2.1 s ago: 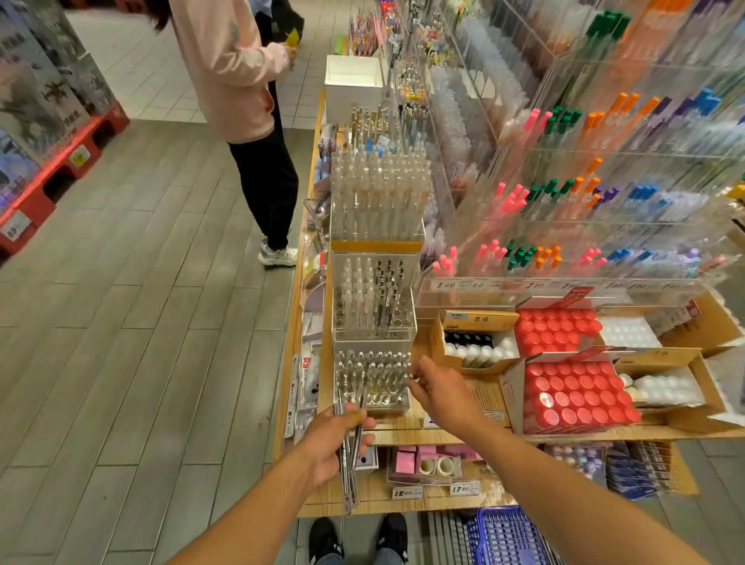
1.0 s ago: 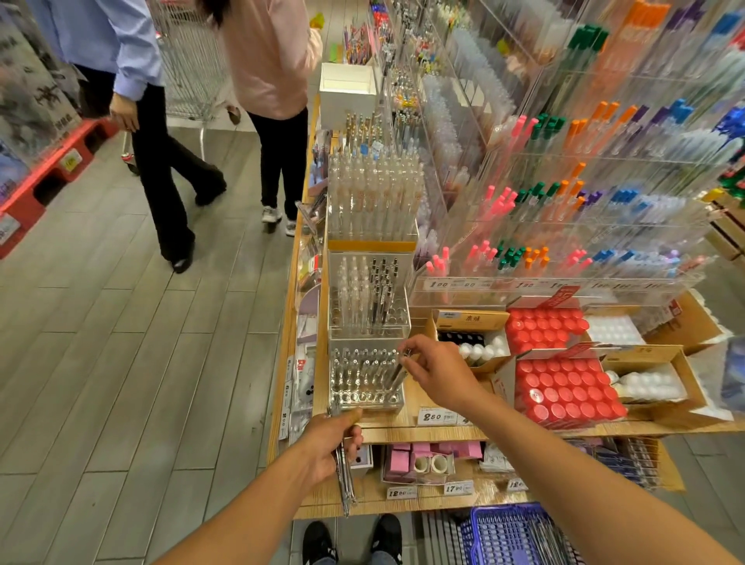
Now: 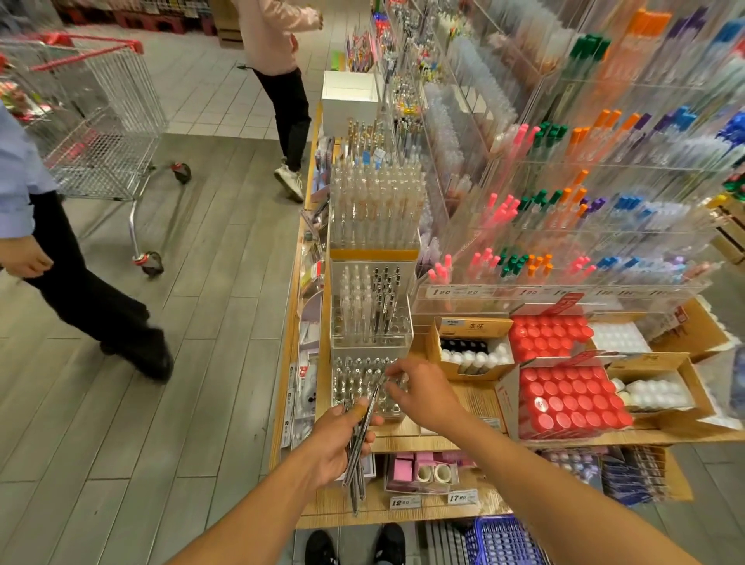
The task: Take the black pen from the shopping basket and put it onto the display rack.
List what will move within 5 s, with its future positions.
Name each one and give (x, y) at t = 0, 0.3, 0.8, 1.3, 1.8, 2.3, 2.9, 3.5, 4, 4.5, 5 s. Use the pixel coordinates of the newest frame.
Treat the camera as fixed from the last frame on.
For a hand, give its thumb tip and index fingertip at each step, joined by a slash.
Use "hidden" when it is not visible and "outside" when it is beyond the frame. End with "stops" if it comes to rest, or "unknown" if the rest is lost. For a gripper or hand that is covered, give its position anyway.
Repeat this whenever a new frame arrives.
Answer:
bunch of black pens: (356, 452) (362, 450) (338, 463) (338, 463) (342, 460) (353, 451) (346, 444) (344, 425) (347, 381) hidden hidden
black pen: (367, 422) (370, 423) (394, 376) (393, 374) (386, 384) hidden hidden hidden hidden hidden hidden
black pen: hidden hidden hidden hidden hidden (360, 415) (376, 397) (378, 374) hidden hidden hidden
left hand: (370, 401)/(374, 409) (378, 395)/(384, 402) (348, 409)/(353, 414) (348, 405)/(354, 411) (352, 402)/(349, 404) (373, 403)/(380, 406) (357, 393)/(367, 390) (353, 387)/(350, 398) (349, 382)/(356, 376) (354, 388)/(366, 374) (347, 394)/(367, 374)
right hand: (385, 380)/(384, 371) (375, 386)/(373, 387) (403, 355)/(402, 351) (391, 365)/(390, 359) (386, 380)/(384, 379) (356, 381)/(362, 392) (387, 357)/(382, 358) (394, 372)/(376, 359) (386, 393)/(370, 382) (383, 392)/(371, 382) (379, 398)/(371, 387)

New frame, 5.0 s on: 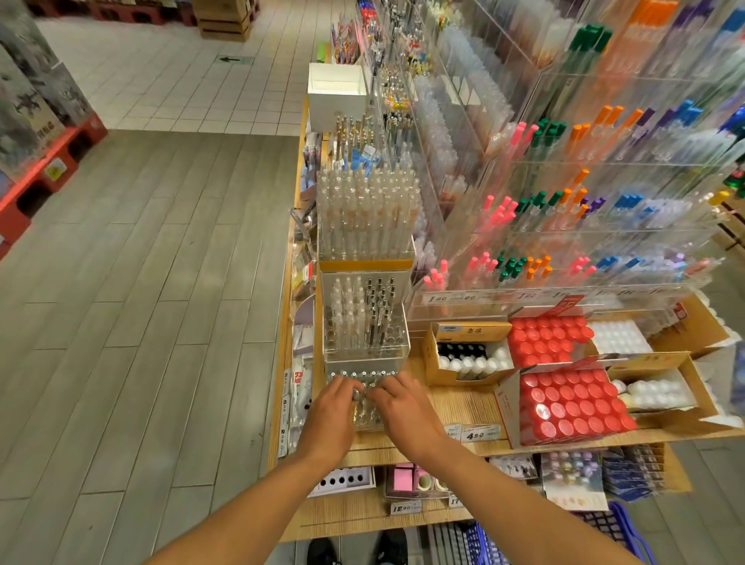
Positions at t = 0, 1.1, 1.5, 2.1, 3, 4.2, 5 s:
left hand: (343, 410)/(364, 388) (362, 402)/(359, 396) (366, 418)/(364, 426) (481, 478)/(493, 495) (562, 560)/outside (519, 528)/(524, 540) (513, 531)/(519, 536)
right hand: (376, 414)/(368, 403) (391, 403)/(391, 392) (413, 412)/(416, 402) (638, 564)/(590, 551) outside outside (549, 551)/(551, 544)

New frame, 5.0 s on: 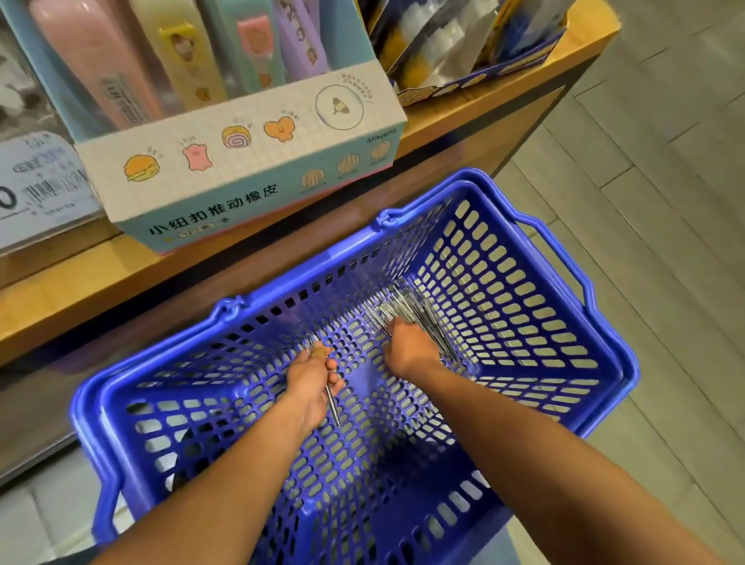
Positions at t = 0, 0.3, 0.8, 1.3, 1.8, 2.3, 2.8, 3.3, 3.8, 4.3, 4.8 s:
black pen: hidden hidden hidden hidden (366, 344) (334, 392) hidden hidden hidden hidden hidden
black pen: hidden hidden hidden hidden hidden hidden (392, 326) (340, 356) hidden hidden hidden
black pen: hidden hidden hidden hidden hidden hidden hidden hidden (396, 326) (358, 340) hidden
left hand: (320, 348)/(331, 352) (318, 343)/(329, 349) (335, 339)/(328, 351) (332, 348)/(330, 356) (334, 349)/(336, 354) (332, 347)/(336, 359) (334, 351)/(336, 353) (345, 342)/(337, 350) (340, 359)/(342, 358) (338, 349)/(344, 351) (338, 361)/(337, 370)
right hand: (392, 344)/(396, 331) (403, 344)/(400, 321) (344, 378)/(351, 385) (419, 365)/(421, 350) (371, 359)/(373, 353) (386, 341)/(389, 333) (415, 358)/(415, 344) (342, 383)/(353, 373) (408, 346)/(409, 335) (366, 366)/(368, 365) (391, 337)/(392, 331)

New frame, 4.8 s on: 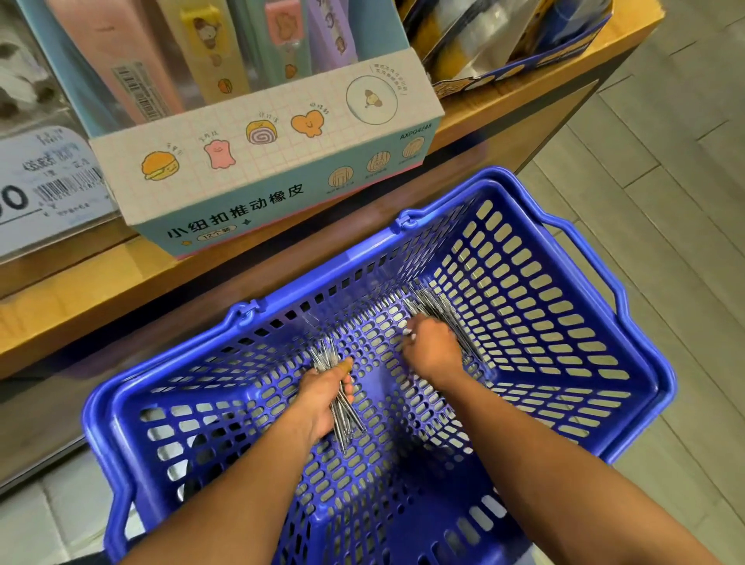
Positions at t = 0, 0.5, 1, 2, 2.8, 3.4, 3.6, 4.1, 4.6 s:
black pen: hidden hidden hidden hidden (432, 311) (376, 365) (358, 389) hidden hidden
left hand: (352, 364)/(351, 373) (350, 363)/(351, 370) (362, 346)/(351, 360) (361, 355)/(354, 363) (356, 366)/(356, 368) (362, 352)/(360, 362) (371, 352)/(366, 364) (362, 366)/(363, 367) (364, 351)/(361, 362)
right hand: (407, 340)/(407, 334) (438, 357)/(437, 346) (355, 392)/(363, 385) (379, 374)/(377, 368) (445, 328)/(446, 323) (366, 374)/(375, 364) (348, 391)/(358, 375) (418, 335)/(425, 328) (354, 388)/(358, 379)

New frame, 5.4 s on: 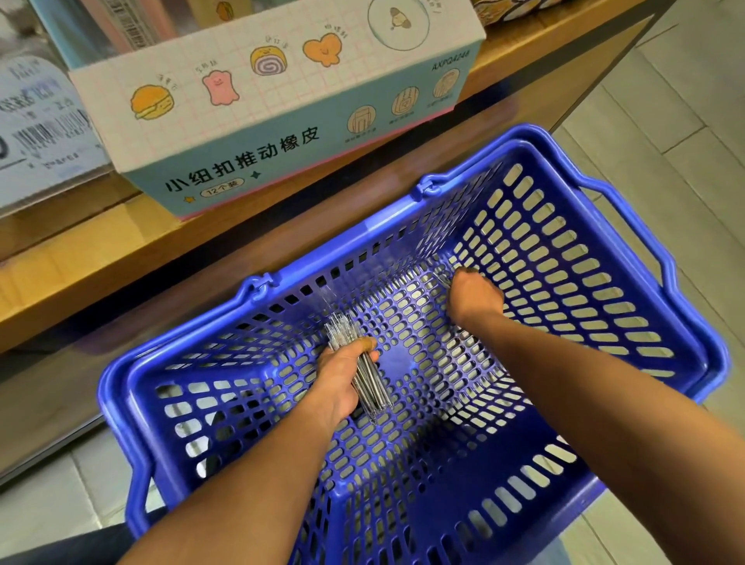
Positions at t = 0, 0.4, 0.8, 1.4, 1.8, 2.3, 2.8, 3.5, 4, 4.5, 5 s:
bunch of black pens: (360, 367) (361, 369) (361, 370) (362, 371) (362, 374) outside hidden hidden hidden hidden hidden
black pen: hidden hidden (480, 302) (456, 279) (459, 352) hidden hidden hidden hidden hidden hidden
left hand: (375, 345)/(375, 345) (377, 342)/(375, 343) (375, 332)/(384, 335) (373, 346)/(371, 347) (377, 354)/(380, 354) (321, 514)/(345, 535) unknown
right hand: (462, 302)/(458, 288) (410, 324)/(411, 316) (365, 354)/(364, 349) (472, 304)/(471, 290) (446, 315)/(451, 332) (589, 446)/(636, 537) unknown

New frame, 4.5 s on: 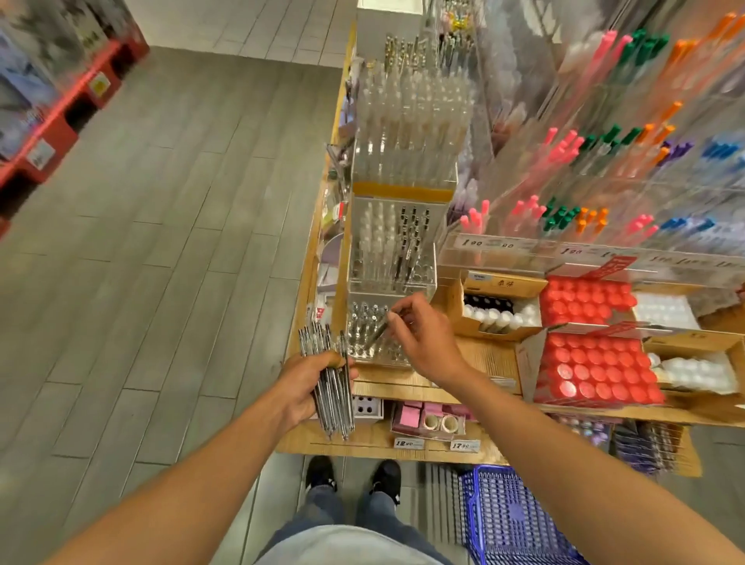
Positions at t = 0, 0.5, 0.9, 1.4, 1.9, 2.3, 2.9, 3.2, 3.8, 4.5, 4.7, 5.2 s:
bunch of black pens: (328, 380) (320, 373) (323, 371) (333, 373) (314, 382) (316, 376) (325, 379) (322, 386) (311, 380) stops
black pen: hidden hidden hidden (355, 368) (363, 321) (359, 323) hidden hidden hidden hidden hidden hidden
black pen: hidden hidden hidden hidden hidden hidden (337, 375) (336, 376) (345, 352) (348, 331) (349, 329) (348, 324)
left hand: (343, 362)/(348, 363) (334, 355)/(342, 357) (338, 355)/(345, 356) (353, 360)/(360, 353) (335, 365)/(338, 359) (339, 361)/(340, 355) (349, 364)/(352, 357) (347, 368)/(357, 363) (329, 357)/(333, 360) (321, 363)/(328, 364) (323, 363)/(330, 363) (330, 362)/(331, 363)
right hand: (388, 317)/(390, 317) (375, 326)/(377, 322) (369, 324)/(371, 322) (354, 338)/(354, 346) (367, 307)/(370, 304) (362, 323)/(363, 319) (337, 333)/(340, 322) (336, 333)/(340, 335) (358, 317)/(355, 312) (357, 323)/(351, 316) stops

